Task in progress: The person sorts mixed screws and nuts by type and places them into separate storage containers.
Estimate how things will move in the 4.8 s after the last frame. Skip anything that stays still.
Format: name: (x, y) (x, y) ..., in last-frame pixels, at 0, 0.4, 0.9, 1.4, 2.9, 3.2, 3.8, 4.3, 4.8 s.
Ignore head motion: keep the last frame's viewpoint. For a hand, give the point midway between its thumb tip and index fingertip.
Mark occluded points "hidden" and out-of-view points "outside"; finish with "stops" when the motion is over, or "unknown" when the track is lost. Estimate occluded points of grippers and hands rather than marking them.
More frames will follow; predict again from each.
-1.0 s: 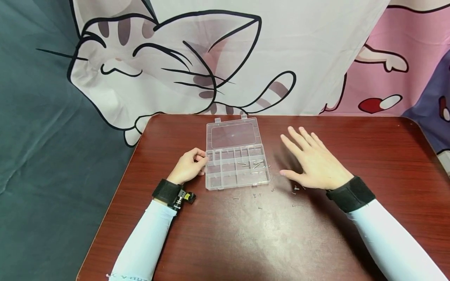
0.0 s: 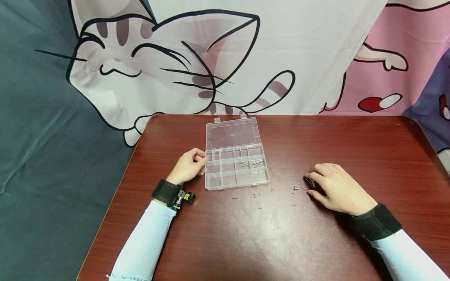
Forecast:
right hand: (302, 184) (303, 183) (304, 183) (297, 173) (240, 162) (233, 159) (236, 158) (277, 164) (297, 186)

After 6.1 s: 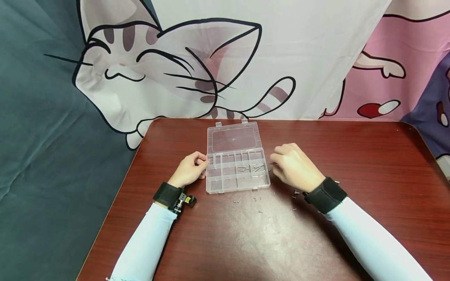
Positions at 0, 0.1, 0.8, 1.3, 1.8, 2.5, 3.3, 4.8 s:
long silver screw: (271, 169) (261, 165) hidden hidden hidden hidden hidden hidden
long silver screw: hidden hidden hidden hidden hidden (314, 188) hidden (250, 161)
right hand: (270, 166) (262, 164) (235, 161) (236, 160) (279, 161) (304, 187) (308, 190) (248, 159)

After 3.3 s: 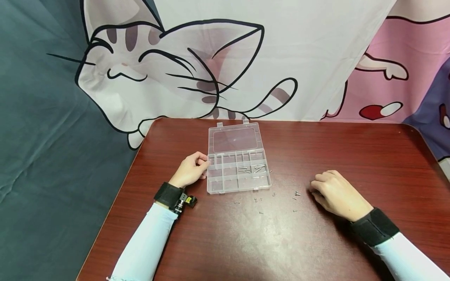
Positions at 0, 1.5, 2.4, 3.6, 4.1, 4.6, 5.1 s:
right hand: (309, 192) (249, 160) (237, 156) (273, 184) (290, 194) (293, 197) (294, 198)

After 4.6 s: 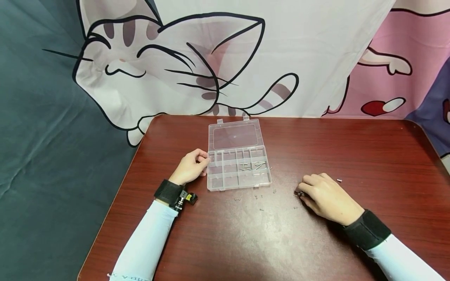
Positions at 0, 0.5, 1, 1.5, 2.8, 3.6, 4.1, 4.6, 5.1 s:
right hand: (294, 194) (294, 195) (294, 193) (295, 192) (260, 169) (268, 173) (299, 174) (311, 185) (311, 188)

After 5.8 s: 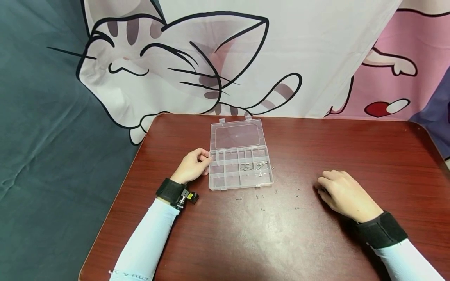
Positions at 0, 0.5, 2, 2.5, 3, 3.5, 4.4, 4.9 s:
right hand: (315, 190) (307, 184) (252, 168) (280, 177) (306, 187) (319, 190) (327, 193) (325, 192)

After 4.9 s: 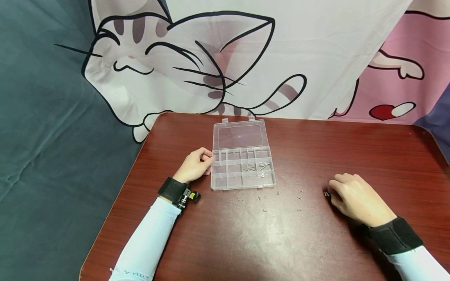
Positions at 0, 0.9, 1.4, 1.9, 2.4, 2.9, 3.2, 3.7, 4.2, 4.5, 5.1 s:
right hand: (328, 194) (282, 173) (267, 170) (258, 168) unknown

